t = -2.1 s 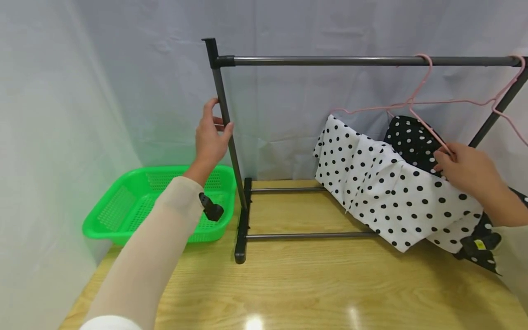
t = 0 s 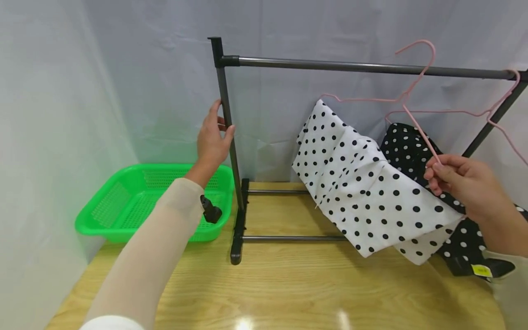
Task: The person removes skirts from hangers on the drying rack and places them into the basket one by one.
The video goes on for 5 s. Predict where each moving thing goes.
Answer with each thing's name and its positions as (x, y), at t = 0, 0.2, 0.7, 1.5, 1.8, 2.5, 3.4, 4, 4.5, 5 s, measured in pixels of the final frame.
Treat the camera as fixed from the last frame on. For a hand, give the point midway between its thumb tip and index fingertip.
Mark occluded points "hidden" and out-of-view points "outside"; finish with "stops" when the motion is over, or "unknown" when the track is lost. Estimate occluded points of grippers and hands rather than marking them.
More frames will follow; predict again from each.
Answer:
white skirt with black polka dots: (367, 188) (369, 182) (372, 183) (378, 176) (375, 175) (380, 174) (380, 177) (373, 181) (374, 177) (372, 173)
pink wire hanger: (403, 112) (406, 111) (405, 112) (405, 113) (402, 115) (402, 116) (397, 120) (389, 125) (391, 121) (396, 117)
left hand: (223, 114) (234, 105) (237, 114) (251, 117) (253, 121) (259, 111) (263, 112) (291, 138) (291, 166) (286, 181)

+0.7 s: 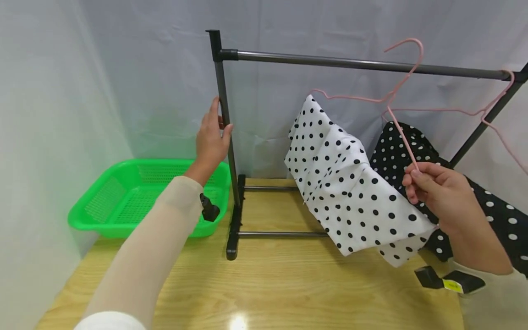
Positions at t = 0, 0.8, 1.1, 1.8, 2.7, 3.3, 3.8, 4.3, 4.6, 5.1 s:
pink wire hanger: (386, 114) (386, 115) (383, 117) (383, 118) (377, 122) (369, 127) (372, 123) (376, 119) stops
left hand: (220, 113) (234, 115) (237, 119) (242, 109) (243, 112) (270, 138) (275, 164) (273, 178) (278, 183) (282, 186)
right hand: (396, 171) (395, 174) (394, 174) (395, 174) (392, 175) (385, 178) (388, 177) (393, 176) stops

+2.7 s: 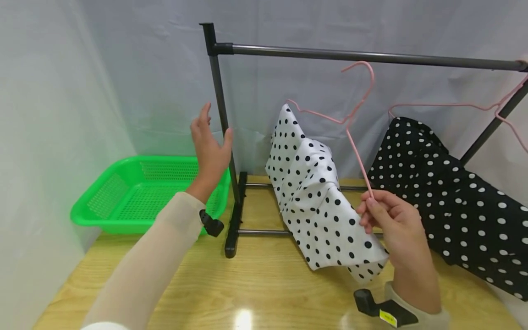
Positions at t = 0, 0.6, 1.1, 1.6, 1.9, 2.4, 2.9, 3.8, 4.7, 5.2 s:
white skirt with black polka dots: (316, 199) (310, 202) (311, 198) (309, 194) (309, 194) (310, 194) (310, 195) (311, 193) (308, 191) (308, 190)
left hand: (216, 117) (240, 145) (250, 169) (251, 182) (256, 187) (260, 189) (263, 194) (264, 195) (253, 191) (255, 188)

